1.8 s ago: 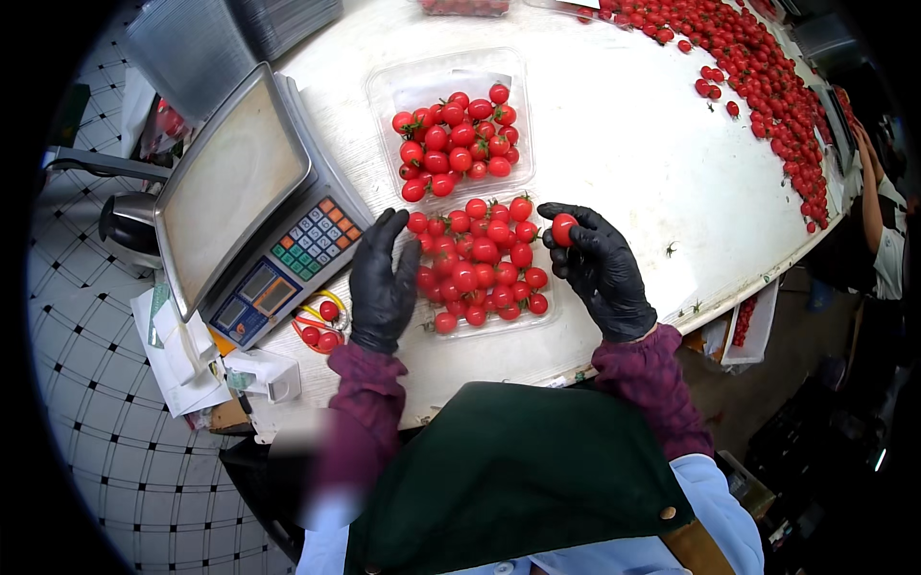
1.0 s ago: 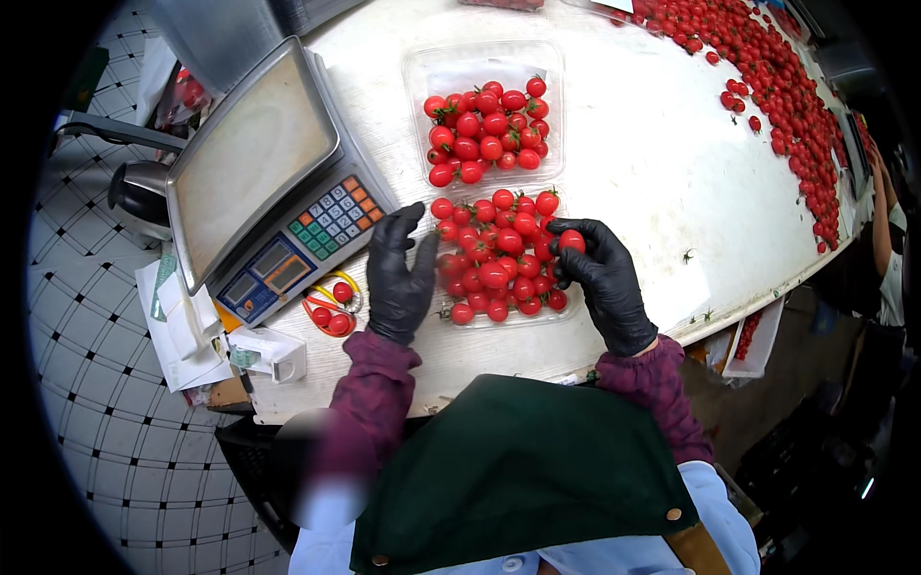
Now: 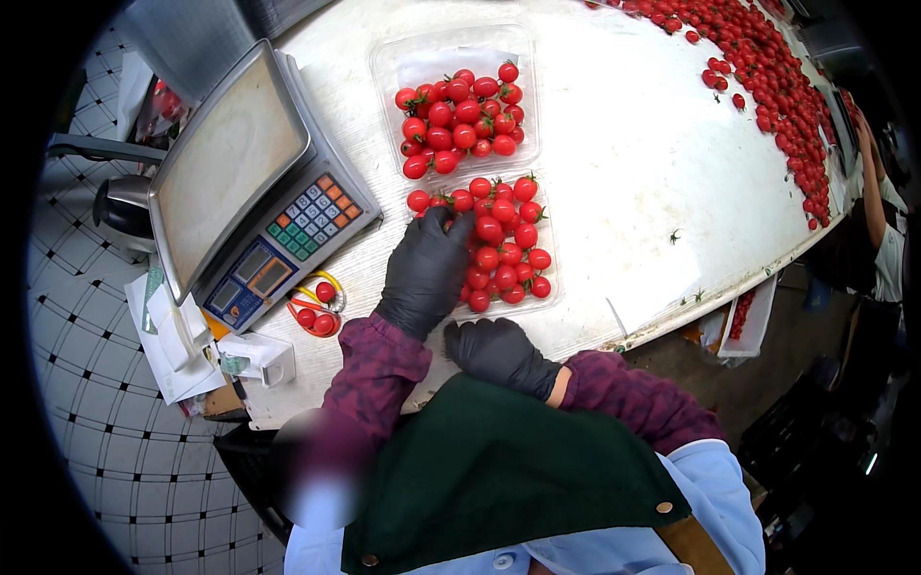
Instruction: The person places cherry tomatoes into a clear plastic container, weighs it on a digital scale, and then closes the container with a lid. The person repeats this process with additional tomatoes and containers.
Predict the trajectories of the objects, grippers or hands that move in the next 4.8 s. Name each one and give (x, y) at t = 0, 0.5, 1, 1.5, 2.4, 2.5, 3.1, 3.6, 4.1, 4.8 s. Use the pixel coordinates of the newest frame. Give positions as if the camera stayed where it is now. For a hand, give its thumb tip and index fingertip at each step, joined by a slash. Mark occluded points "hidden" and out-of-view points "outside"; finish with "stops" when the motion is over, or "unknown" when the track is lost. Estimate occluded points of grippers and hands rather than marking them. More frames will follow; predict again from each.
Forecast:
clear clamshell container of cherry tomatoes: (458, 106) (458, 106) (458, 106) (457, 101) (491, 289) (491, 286) (493, 289) (490, 315) (487, 300) (484, 297)
red cherry tomato: (559, 209) (560, 161) hidden hidden hidden hidden hidden hidden hidden hidden
red cherry tomato: hidden hidden hidden hidden hidden hidden hidden (556, 383) (552, 362) (566, 349)
left hand: (456, 254)/(468, 213) (428, 111)/(398, 56) (395, 169)/(381, 139) (375, 166)/(396, 135) (412, 325)/(426, 287) (411, 323)/(428, 286) (419, 324)/(444, 294) (420, 337)/(425, 304) (447, 362)/(415, 303) (441, 398)/(432, 376)
right hand: (463, 351)/(454, 333) (508, 150)/(514, 123) (517, 98)/(536, 53) (553, 134)/(533, 110) (577, 303)/(557, 273) (590, 282)/(550, 272) (582, 290)/(542, 284) (571, 306)/(524, 308) (568, 330)/(547, 312) (567, 361)/(566, 340)

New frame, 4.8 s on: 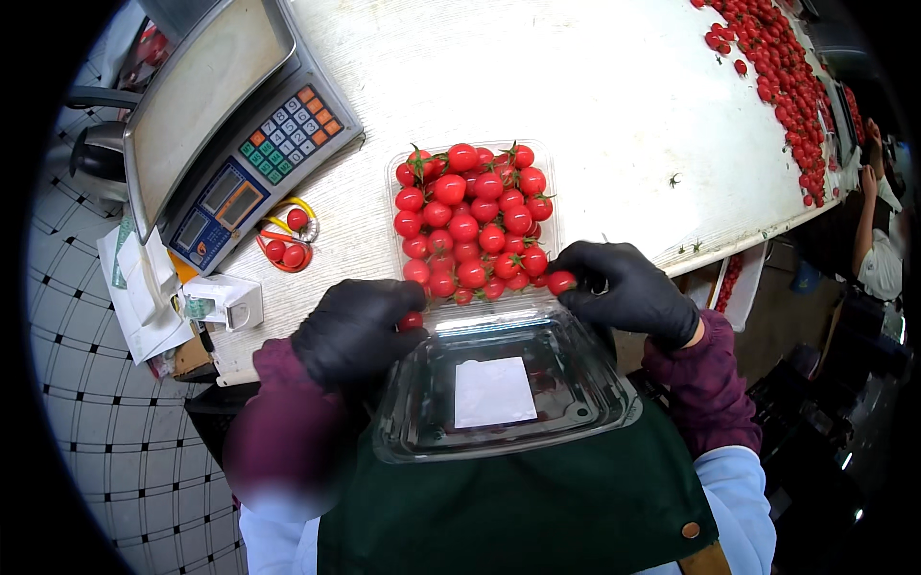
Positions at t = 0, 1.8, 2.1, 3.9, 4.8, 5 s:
clear clamshell container of cherry tomatoes: (472, 223) (440, 197) (217, 79) (191, 91) (481, 219) (491, 201)
left hand: (421, 337)/(410, 311) (310, 264)/(384, 261) (191, 236)/(201, 196) (181, 179)/(208, 161) (384, 207)/(387, 168) (402, 163)/(396, 146)
right hand: (563, 297)/(562, 274) (528, 111)/(542, 119) (329, 5)/(353, 16) (782, 300)/(784, 289) (595, 181)/(562, 159) (598, 214)/(602, 183)

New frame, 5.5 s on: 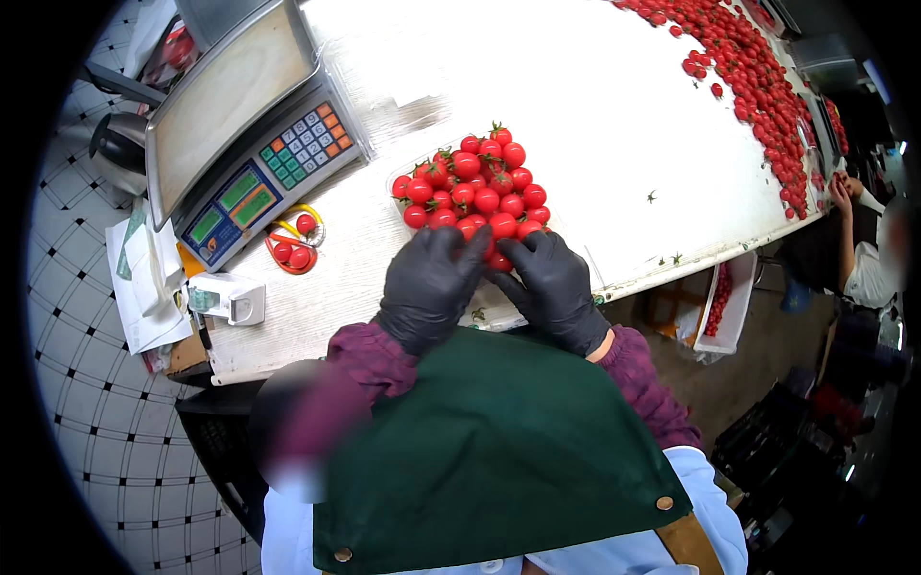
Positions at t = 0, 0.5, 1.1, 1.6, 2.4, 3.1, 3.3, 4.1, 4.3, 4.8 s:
clear clamshell container of cherry tomatoes: (472, 201) (472, 201) (472, 201) (476, 206) (463, 147) stops
left hand: (464, 268)/(481, 231) (464, 290)/(468, 250) (351, 158)/(361, 146) (452, 280)/(407, 238) (289, 297)/(290, 282) (277, 297)/(285, 274) (265, 306)/(283, 275) (417, 151)/(420, 121) (463, 136)/(458, 95) (444, 219)/(478, 152)
right hand: (498, 274)/(510, 242) (538, 223)/(541, 190) (571, 215)/(572, 196) (551, 224)/(550, 220) (298, 279)/(285, 248) (237, 300)/(245, 283) (343, 355)/(338, 344) (480, 317)/(484, 331) (487, 316)/(492, 330) (490, 305)/(493, 319)

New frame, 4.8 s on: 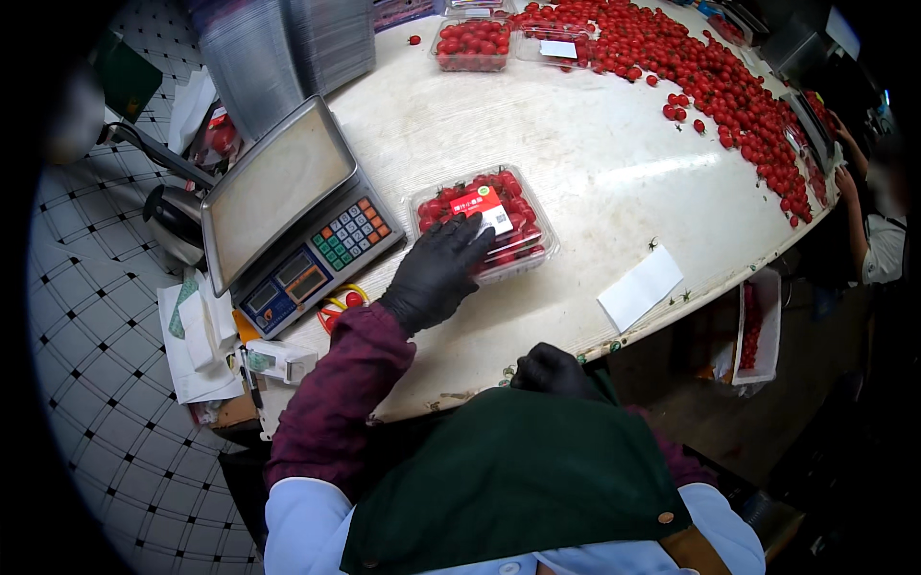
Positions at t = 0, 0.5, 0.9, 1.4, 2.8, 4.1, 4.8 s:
clear clamshell container of cherry tomatoes: (481, 223) (496, 267) (458, 263) (256, 526) hidden hidden hidden
clear clamshell container of cherry tomatoes: (472, 43) (472, 43) (472, 43) (472, 43) (472, 43) (506, 223) (490, 169)
left hand: (474, 289)/(495, 230) (481, 292)/(483, 216) (453, 312)/(431, 226) (252, 533)/(233, 545) (455, 342)/(444, 352) (430, 238)/(436, 230) (414, 209)/(424, 201)
right hand: (520, 360)/(524, 372) (511, 314)/(502, 315) (508, 308)/(496, 308) (513, 307)/(510, 308) (564, 100)/(570, 64) (555, 256)/(552, 250) (558, 189)/(552, 190)

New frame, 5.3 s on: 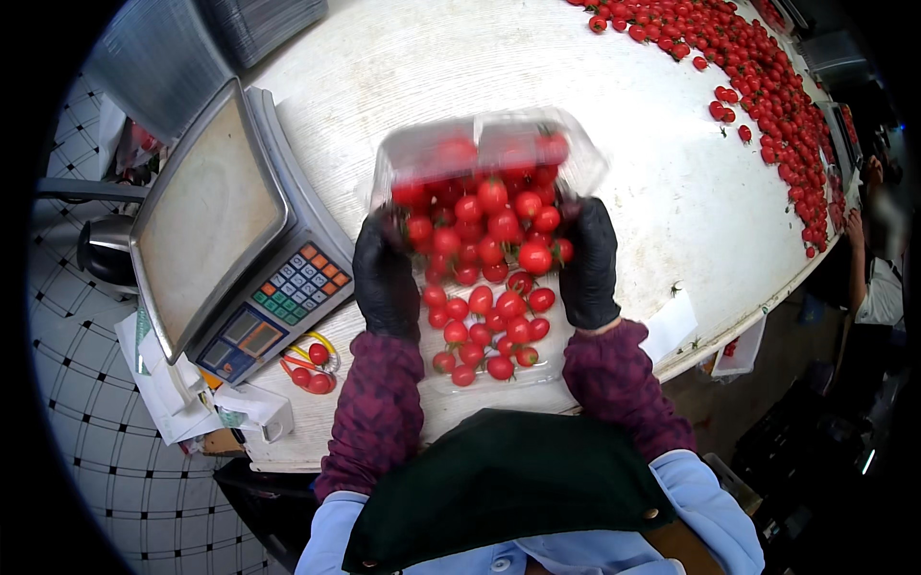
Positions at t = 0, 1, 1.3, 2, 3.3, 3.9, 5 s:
clear clamshell container of cherry tomatoes: (486, 194) (476, 181) stops
left hand: (369, 242)/(386, 208) (422, 308)/(396, 257) (448, 320)/(413, 268) (472, 338)/(474, 295) (467, 346)/(475, 323) (465, 266)/(464, 214) (452, 354)/(443, 308)
right hand: (583, 207)/(566, 217) (550, 283)/(568, 239) (557, 275)/(565, 246) (508, 338)/(503, 287) (708, 319)/(702, 299) (490, 256)/(502, 189) (523, 251)/(537, 198)

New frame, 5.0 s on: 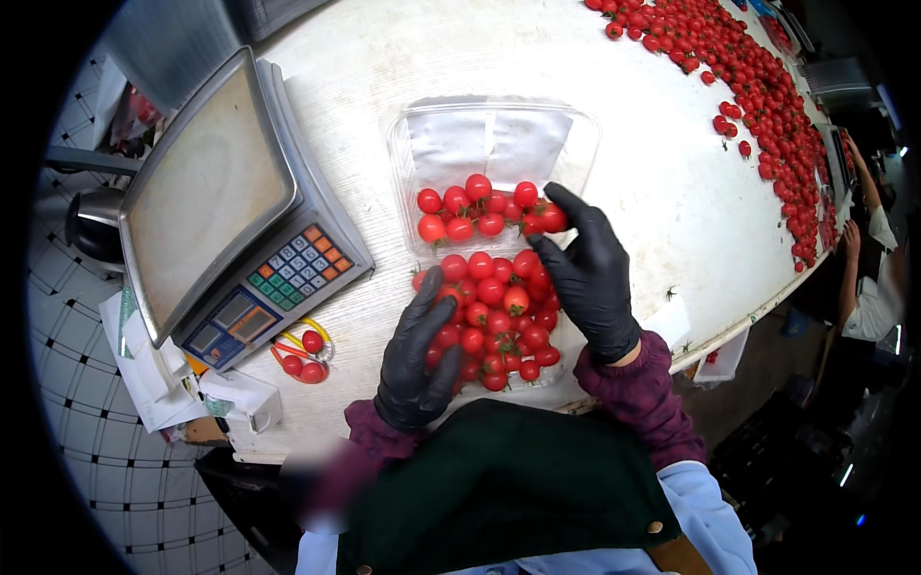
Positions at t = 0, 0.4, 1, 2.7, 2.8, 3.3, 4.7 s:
red cherry tomato: hidden hidden hidden (461, 203) (477, 196) (467, 225) hidden
left hand: (455, 345)/(451, 298) (432, 323)/(416, 273) (433, 323)/(402, 269) (441, 326)/(401, 268) (441, 327)/(401, 268) (442, 323)/(399, 269) (432, 306)/(394, 264)
right hand: (532, 246)/(550, 194) (486, 290)/(481, 239) (449, 284)/(453, 226) (466, 216)/(467, 189) (475, 211)/(475, 174) (464, 236)/(463, 209) (582, 238)/(546, 240)

